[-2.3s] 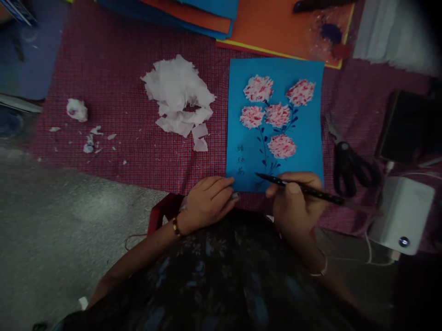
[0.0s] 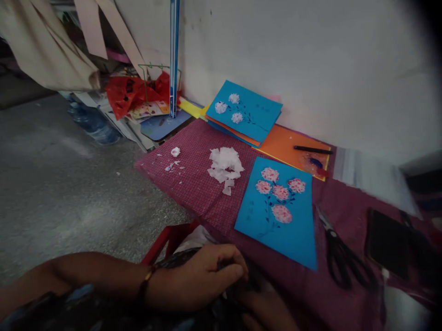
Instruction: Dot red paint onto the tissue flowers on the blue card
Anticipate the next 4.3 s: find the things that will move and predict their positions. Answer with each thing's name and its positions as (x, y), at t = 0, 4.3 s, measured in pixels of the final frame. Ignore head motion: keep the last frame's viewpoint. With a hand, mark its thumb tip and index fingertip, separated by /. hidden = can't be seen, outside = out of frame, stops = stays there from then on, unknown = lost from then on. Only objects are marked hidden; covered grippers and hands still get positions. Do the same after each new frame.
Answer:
left hand: (253, 271)/(263, 280) (275, 180)/(272, 181)
right hand: (258, 319)/(242, 306) outside

